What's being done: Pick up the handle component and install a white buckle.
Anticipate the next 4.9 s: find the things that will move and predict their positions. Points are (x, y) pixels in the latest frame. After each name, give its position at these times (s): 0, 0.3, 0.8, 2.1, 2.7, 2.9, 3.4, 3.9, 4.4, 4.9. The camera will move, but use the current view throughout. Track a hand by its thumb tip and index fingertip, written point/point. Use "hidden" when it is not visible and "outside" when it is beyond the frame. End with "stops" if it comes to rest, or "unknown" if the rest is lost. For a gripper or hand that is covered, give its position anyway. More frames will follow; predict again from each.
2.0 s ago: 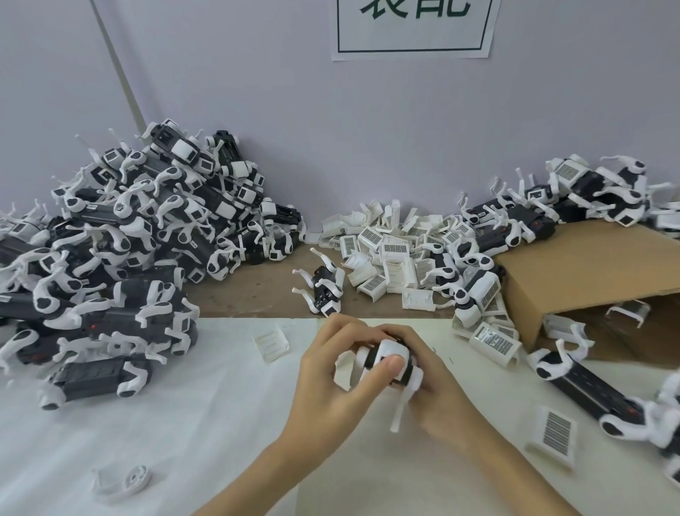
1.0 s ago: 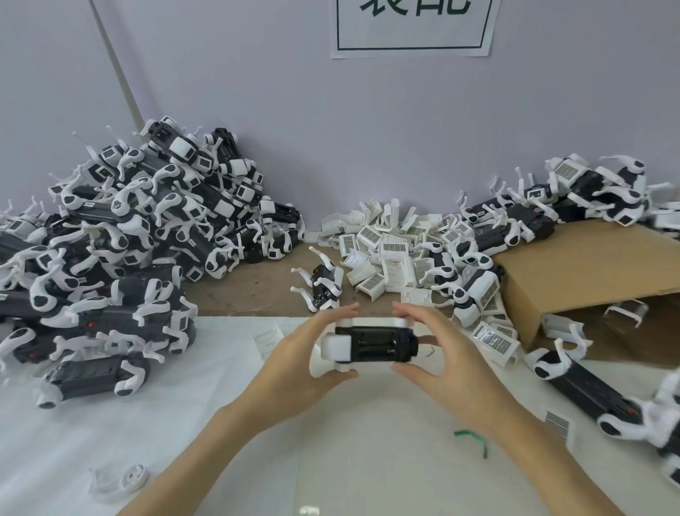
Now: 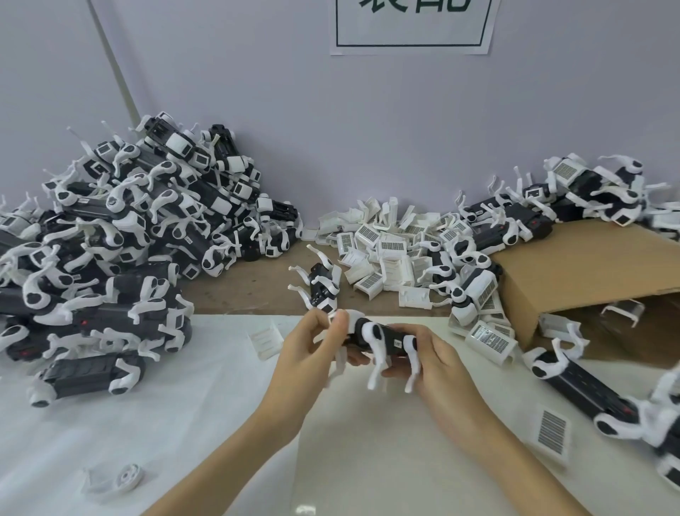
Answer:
black and white robot dog body: (374, 338) (380, 337) (315, 340) (337, 355) (341, 359) (341, 355) (343, 354) (352, 354) (361, 343) (363, 344)
white grille buckle cover: hidden hidden hidden (371, 344) (369, 347) (361, 340) (351, 341) (363, 353) (365, 348) (368, 350)
left hand: (344, 308)/(341, 340) (350, 315)/(355, 340) (288, 295)/(295, 311) (313, 316)/(320, 323) (319, 320)/(323, 327) (345, 346)/(327, 326) (334, 329)/(323, 321) (352, 337)/(343, 311) (355, 344)/(347, 323) (357, 339)/(349, 326)
right hand: (420, 331)/(389, 334) (424, 325)/(389, 334) (375, 328)/(368, 312) (357, 351)/(364, 330) (372, 359)/(379, 342) (370, 349)/(368, 334) (357, 354)/(349, 332) (365, 350)/(357, 338) (362, 357)/(367, 329) (366, 359)/(373, 327)

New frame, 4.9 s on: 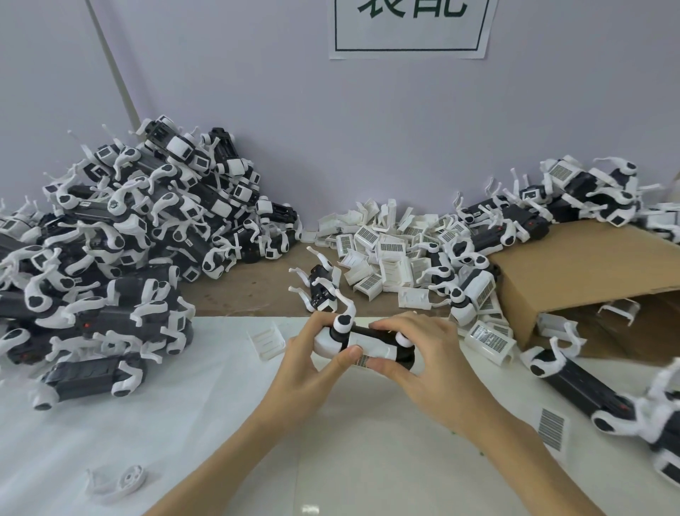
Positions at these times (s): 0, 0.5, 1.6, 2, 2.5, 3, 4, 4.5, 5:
black and white robot dog body: (364, 344) (365, 345) (388, 351) (368, 345) (369, 355) (370, 356) (359, 358) (358, 358) (363, 348)
white grille buckle cover: (369, 350) (369, 351) (392, 337) (367, 328) (370, 340) (374, 344) (364, 366) (363, 363) (365, 353)
left hand: (358, 339)/(350, 326) (360, 346)/(349, 330) (378, 380)/(365, 307) (367, 357)/(356, 320) (359, 361)/(358, 336) (358, 364)/(361, 328) (360, 360)/(352, 326) (362, 359)/(355, 331) (366, 359)/(351, 333)
right hand: (368, 359)/(373, 328) (369, 356)/(372, 334) (410, 315)/(397, 334) (371, 358)/(368, 327) (370, 372)/(372, 343) (393, 338)/(385, 356) (370, 371)/(374, 352) (362, 367)/(366, 352) (366, 361)/(385, 312)

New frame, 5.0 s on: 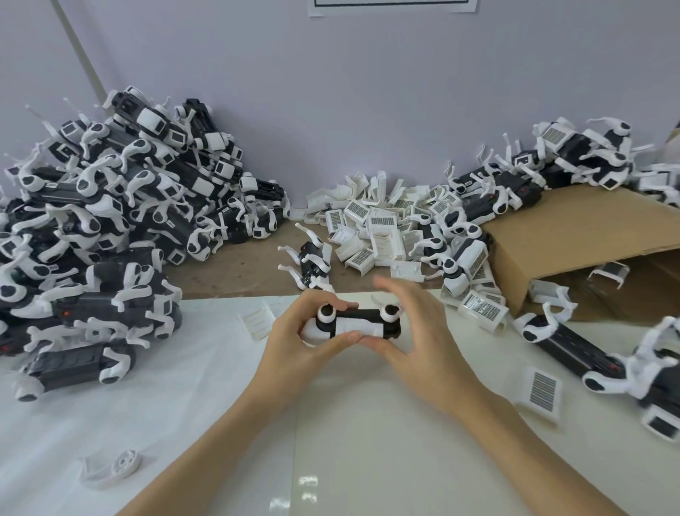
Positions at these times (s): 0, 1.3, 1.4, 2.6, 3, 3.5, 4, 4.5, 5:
black and white robot dog body: (356, 322) (358, 324) (358, 323) (377, 313) (368, 303) (340, 325) (321, 311) (331, 319) (338, 318)
white grille buckle cover: (358, 328) (346, 331) (349, 328) hidden (396, 310) (374, 328) (403, 296) (422, 309) (442, 322)
left hand: (359, 334)/(343, 309) (354, 328)/(362, 311) (359, 328)/(361, 307) (378, 347)/(372, 291) (384, 341)/(336, 261) (340, 314)/(339, 308) (288, 290)/(297, 291) (302, 300)/(316, 307) (332, 311)/(327, 303)
right hand: (359, 335)/(377, 285) (362, 326)/(369, 310) (361, 323)/(369, 306) (380, 307)/(368, 296) (376, 326)/(372, 291) (353, 351)/(356, 321) (390, 319)/(391, 270) (418, 288)/(401, 263) (396, 277)/(399, 273)

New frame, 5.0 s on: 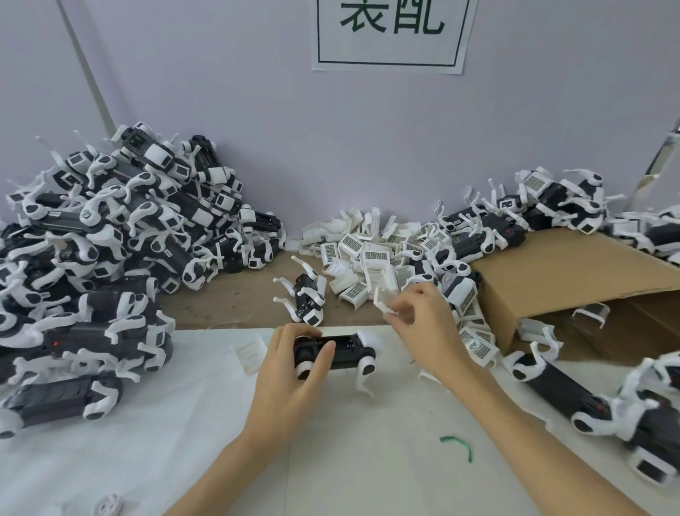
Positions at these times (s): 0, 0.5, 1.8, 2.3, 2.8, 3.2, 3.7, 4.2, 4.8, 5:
black and white robot dog body: (334, 353) (358, 370) (348, 374) (349, 372) (356, 368) (358, 377) (352, 364) (340, 365) (357, 362) (357, 346)
white grille buckle cover: (387, 305) (406, 333) (362, 358) (357, 359) (357, 353) (367, 371) (357, 369) (343, 362) (357, 352) (370, 340)
left hand: (328, 346)/(322, 338) (331, 337)/(348, 356) (333, 346)/(332, 336) (331, 339)/(331, 339) (351, 364)/(347, 343) (360, 379)/(363, 354) (352, 370)/(349, 336) (329, 331)/(333, 328) (352, 366)/(353, 341) (353, 349)/(334, 308)
right hand: (390, 313)/(392, 308) (406, 334)/(390, 338) (353, 358)/(367, 351) (342, 388)/(360, 357) (351, 383)/(354, 343) (377, 355)/(384, 389) (352, 377)/(360, 354) (350, 390)/(349, 339) (359, 377)/(361, 348) (366, 367)/(368, 339)

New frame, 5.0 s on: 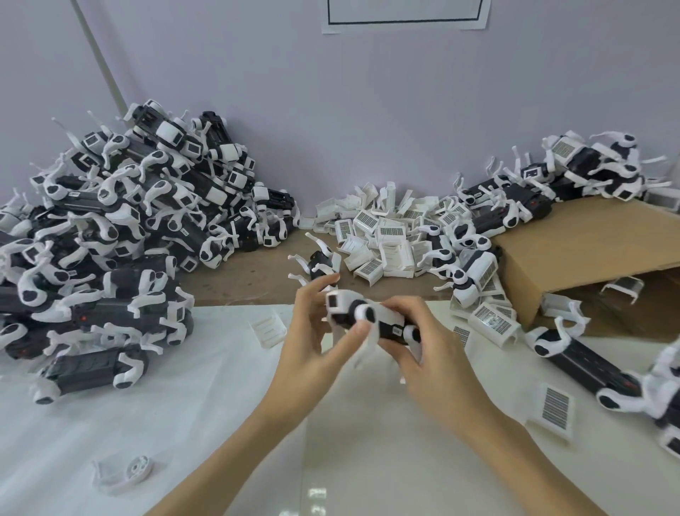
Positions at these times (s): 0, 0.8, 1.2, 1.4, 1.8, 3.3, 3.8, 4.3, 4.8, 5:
black and white robot dog body: (372, 320) (371, 328) (372, 331) (369, 340) (378, 342) hidden hidden hidden hidden hidden
white grille buckle cover: (385, 314) (378, 321) (379, 332) (373, 343) (386, 337) hidden hidden hidden hidden hidden
black and white robot dog body: (322, 267) (322, 267) (322, 267) (322, 267) (322, 267) (322, 267) (341, 266) (386, 315) (387, 319) (393, 320)
left hand: (367, 323)/(347, 283) (364, 334)/(354, 307) (360, 325)/(359, 307) (355, 326)/(353, 312) (376, 343)/(364, 318) (316, 282)/(311, 284) (347, 278)/(337, 269) (361, 327)/(338, 282) (361, 321)/(350, 291) (357, 318)/(351, 297)
right hand: (381, 341)/(383, 313) (388, 324)/(382, 303) (378, 340)/(381, 317) (379, 336)/(376, 316) (397, 313)/(383, 317) (404, 288)/(378, 299) (405, 291)/(381, 297) (406, 294)/(384, 301) (411, 306)/(401, 299) (412, 316)/(410, 285)

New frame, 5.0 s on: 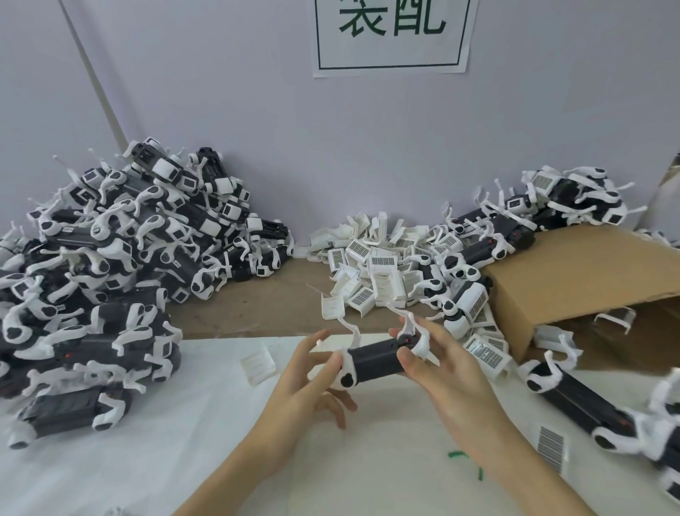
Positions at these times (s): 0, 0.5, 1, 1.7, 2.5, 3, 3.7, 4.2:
black and white robot dog body: (377, 360) (344, 356) (362, 357) (361, 347) (343, 354) (380, 368) (313, 369) (312, 367)
left hand: (343, 355)/(339, 331) (320, 340)/(314, 347) (362, 364)/(346, 342) (301, 325)/(343, 336) (292, 325)/(314, 325) (377, 380)/(367, 347) (297, 332)/(288, 337) (294, 339)/(292, 347)
right hand: (398, 353)/(398, 319) (394, 394)/(372, 331) (407, 347)/(374, 361) (402, 347)/(390, 334) (373, 365)/(374, 334) (371, 393)/(360, 375) (345, 378)/(329, 339) (349, 316)/(326, 312)

